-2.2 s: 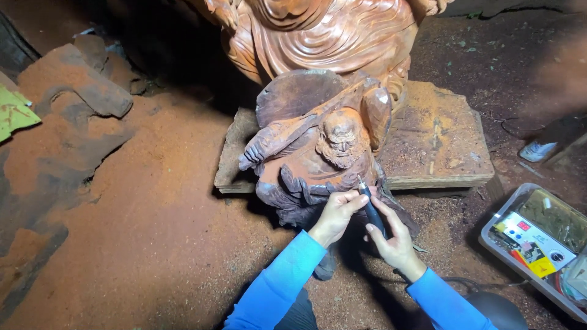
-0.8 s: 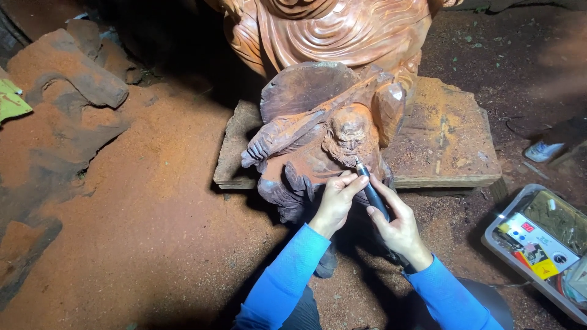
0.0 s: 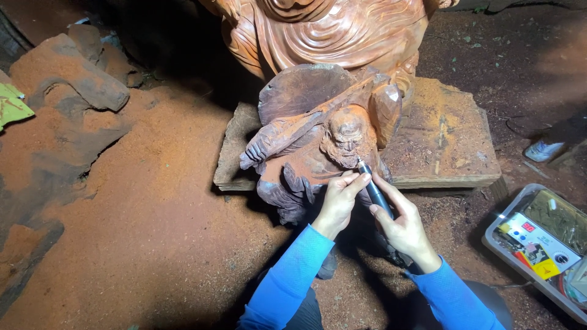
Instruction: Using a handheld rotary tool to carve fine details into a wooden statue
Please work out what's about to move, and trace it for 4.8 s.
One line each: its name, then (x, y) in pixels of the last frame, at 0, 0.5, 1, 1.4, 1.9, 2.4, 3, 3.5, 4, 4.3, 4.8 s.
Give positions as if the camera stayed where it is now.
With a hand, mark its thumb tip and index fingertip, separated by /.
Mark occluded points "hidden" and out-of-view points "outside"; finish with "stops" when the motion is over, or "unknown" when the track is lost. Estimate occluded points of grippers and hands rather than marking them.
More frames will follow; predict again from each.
black handheld rotary carving tool: (375, 191) (377, 192) (375, 192) (383, 217) (373, 221) (351, 197) (369, 204) (377, 195) (381, 197) stops
left hand: (369, 177)/(371, 179) (372, 178)/(374, 181) (368, 178)/(370, 182) (381, 203)/(382, 214) (369, 208)/(367, 220) (349, 182)/(352, 188) (361, 189)/(364, 186) (365, 181)/(370, 178) (369, 182)/(373, 178) stops
right hand: (373, 206)/(375, 176) (377, 207)/(376, 176) (374, 208)/(374, 178) (380, 231)/(388, 205) (370, 236)/(375, 209) (349, 210)/(350, 182) (368, 219)/(364, 190) (377, 207)/(370, 183) (379, 209)/(373, 183) (381, 211)/(375, 185) (384, 209)/(376, 185)

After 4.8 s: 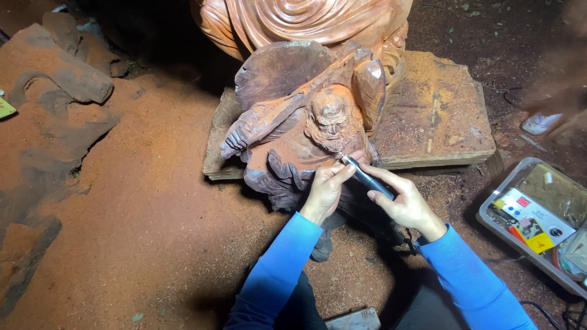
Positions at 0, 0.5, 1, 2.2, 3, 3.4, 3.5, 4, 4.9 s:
black handheld rotary carving tool: (369, 181) (371, 178) (373, 177) (375, 177) (375, 176) (378, 177) (377, 176) (377, 183) (377, 167)
left hand: (357, 167)/(361, 162) (360, 165)/(365, 161) (361, 164)/(366, 160) (363, 160)/(367, 159) (365, 161)/(369, 157) (367, 163)/(371, 158) (367, 162)/(370, 158) (371, 166)/(374, 169) (375, 155)/(376, 164)
right hand: (370, 193)/(362, 169) (371, 192)/(366, 165) (372, 190)/(365, 164) (375, 189)/(369, 164) (374, 187)/(368, 163) (374, 189)/(371, 163) (373, 188)/(370, 163) (375, 194)/(375, 167) (373, 182)/(382, 154)

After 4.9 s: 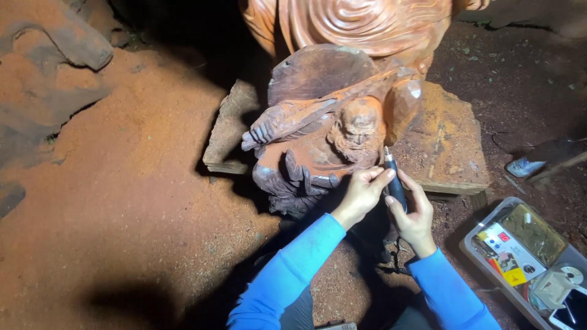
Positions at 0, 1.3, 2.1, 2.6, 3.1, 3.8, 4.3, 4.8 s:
black handheld rotary carving tool: (395, 184) (400, 180) (402, 178) (402, 177) (403, 178) (401, 180) (350, 205) (329, 190)
left hand: (394, 172)/(395, 181) (400, 164)/(405, 170) (397, 162)/(402, 164) (399, 158)/(404, 160) (399, 161)/(404, 164) (401, 165)/(406, 171) (348, 189)/(360, 189) (339, 160)/(342, 168)
right hand: (388, 197)/(403, 172) (392, 192)/(399, 167) (394, 190)/(401, 165) (395, 188)/(401, 163) (394, 189)/(401, 164) (393, 193)/(402, 167) (344, 224)/(355, 191) (316, 198)/(336, 165)

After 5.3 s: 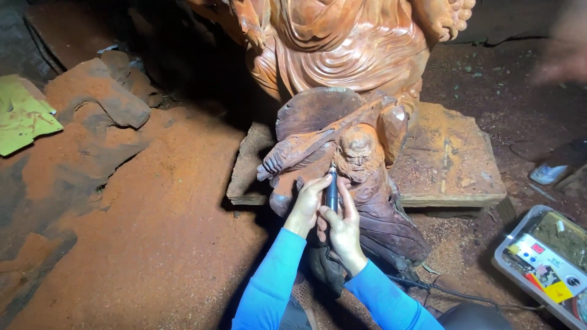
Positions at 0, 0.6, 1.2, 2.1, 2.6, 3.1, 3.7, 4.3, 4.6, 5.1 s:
left hand: (340, 172)/(341, 183) (337, 169)/(339, 180) (336, 171)/(336, 182) (338, 170)/(338, 181) (330, 177)/(346, 180) stops

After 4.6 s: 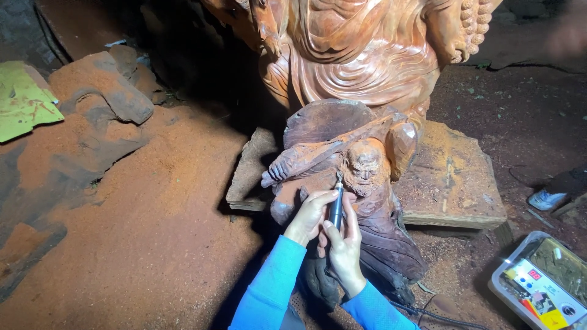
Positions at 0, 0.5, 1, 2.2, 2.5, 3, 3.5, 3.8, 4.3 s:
black handheld rotary carving tool: (336, 209) (334, 205) (333, 204) (382, 228) (506, 175) (486, 223) (454, 225) (370, 223) (343, 203)
left hand: (339, 192)/(353, 194) (336, 189)/(351, 195) (335, 185)/(351, 195) (320, 248)/(326, 237) (268, 322)/(267, 293) (270, 297)/(277, 294) (404, 260)/(407, 246) (372, 216)/(377, 217) (345, 195)/(348, 201)
right hand: (326, 223)/(345, 196) (325, 218)/(344, 193) (323, 215)/(340, 188) (370, 246)/(391, 218) (489, 183)/(493, 177) (467, 233)/(478, 244) (434, 239)/(433, 240) (366, 242)/(384, 203) (334, 220)/(351, 189)

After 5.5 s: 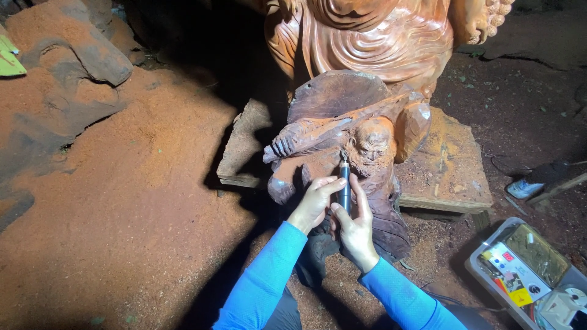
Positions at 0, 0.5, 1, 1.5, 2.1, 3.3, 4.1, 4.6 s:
black handheld rotary carving tool: (344, 188) (343, 187) (407, 212) (467, 194) (399, 172) (399, 167) (400, 166) (365, 206)
left hand: (348, 179)/(349, 186) (349, 177)/(349, 184) (375, 245)/(372, 231) (398, 241)/(397, 232) (394, 165)/(398, 162) (392, 158)/(396, 157) (393, 154)/(397, 155) (379, 190)/(376, 196)
right hand: (336, 205)/(353, 175) (335, 204)/(351, 174) (395, 227)/(418, 196) (452, 211)/(474, 181) (399, 191)/(390, 163) (400, 183)/(387, 156) (401, 182)/(391, 153) (356, 212)/(358, 197)

